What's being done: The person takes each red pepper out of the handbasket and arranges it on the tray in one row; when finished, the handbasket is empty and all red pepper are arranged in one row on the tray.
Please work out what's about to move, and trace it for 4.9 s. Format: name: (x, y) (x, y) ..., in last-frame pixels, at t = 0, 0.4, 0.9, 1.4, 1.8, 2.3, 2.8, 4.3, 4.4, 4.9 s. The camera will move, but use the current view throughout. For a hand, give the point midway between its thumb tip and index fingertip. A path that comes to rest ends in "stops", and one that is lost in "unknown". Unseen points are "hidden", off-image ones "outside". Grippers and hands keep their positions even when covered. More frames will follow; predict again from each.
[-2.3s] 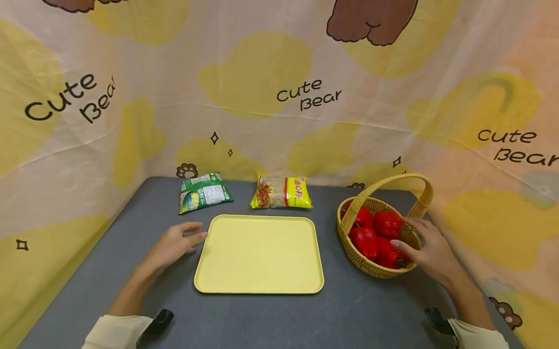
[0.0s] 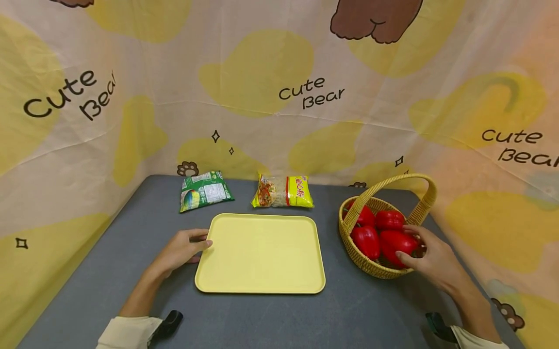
red bell pepper: (398, 246) (400, 237) (400, 237) (372, 237) (343, 240) (309, 236) (281, 228) (231, 223) (230, 223) (226, 225)
right hand: (397, 240) (403, 234) (399, 233) (365, 236) (332, 239) (305, 237) (278, 227) (230, 220) stops

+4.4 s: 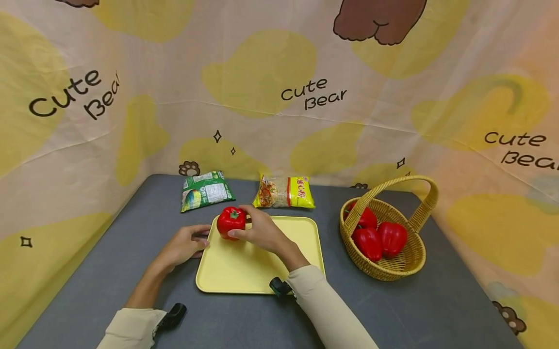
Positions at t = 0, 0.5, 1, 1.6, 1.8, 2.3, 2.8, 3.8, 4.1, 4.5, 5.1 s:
right hand: (230, 219) (227, 220) (227, 222) (228, 223) (228, 223) (227, 223) (236, 220) (321, 232) (350, 234) (364, 231) (365, 229)

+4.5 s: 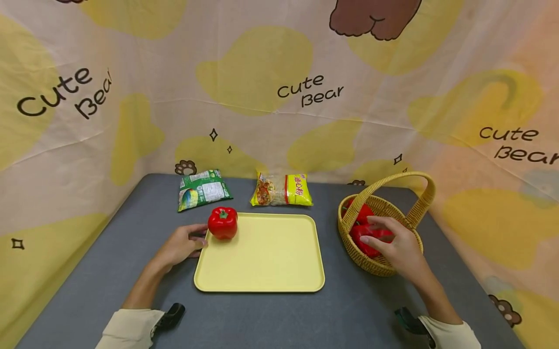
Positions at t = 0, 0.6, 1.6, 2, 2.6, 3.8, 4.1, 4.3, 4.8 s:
red bell pepper: (364, 241) (364, 241) (367, 240) (368, 240) (381, 234) (322, 237) (306, 235) (297, 234) (276, 230)
right hand: (361, 230) (363, 226) (358, 233) (361, 234) (382, 227) (326, 236) (309, 234) (298, 233) (278, 228)

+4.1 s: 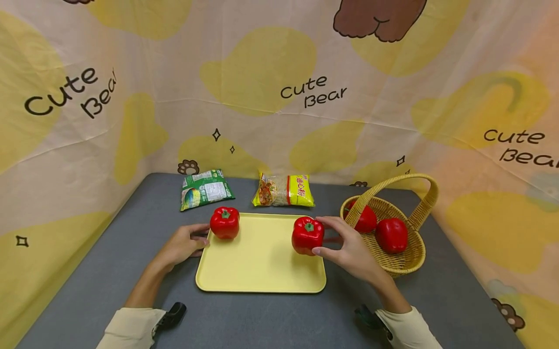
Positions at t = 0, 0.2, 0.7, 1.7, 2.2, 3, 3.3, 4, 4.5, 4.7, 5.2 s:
red bell pepper: (307, 236) (298, 235) (277, 231) (255, 222) stops
right hand: (310, 235) (299, 234) (280, 228) (257, 220) (256, 220) (254, 220) (255, 219) (272, 218) (306, 230) (326, 234) (370, 224)

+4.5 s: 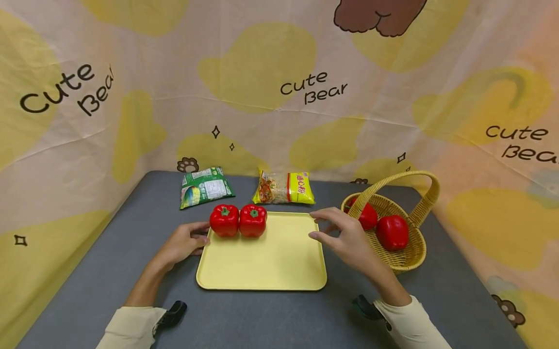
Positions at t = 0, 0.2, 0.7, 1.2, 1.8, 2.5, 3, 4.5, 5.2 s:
red bell pepper: (392, 232) (392, 232) (392, 232) (392, 232) (392, 232) (393, 234) (393, 235) (403, 228) (343, 235)
right hand: (307, 228) (326, 232) (371, 222) (392, 214) (392, 211) (381, 216) (381, 222) (408, 223) (347, 235)

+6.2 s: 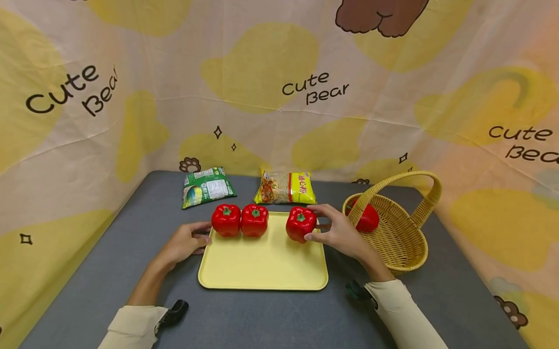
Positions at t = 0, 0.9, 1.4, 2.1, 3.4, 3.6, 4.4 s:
red bell pepper: (300, 224) (288, 225) (286, 224) (282, 223) stops
right hand: (302, 222) (288, 223) (286, 222) (283, 221) (283, 219) (285, 219) (337, 226)

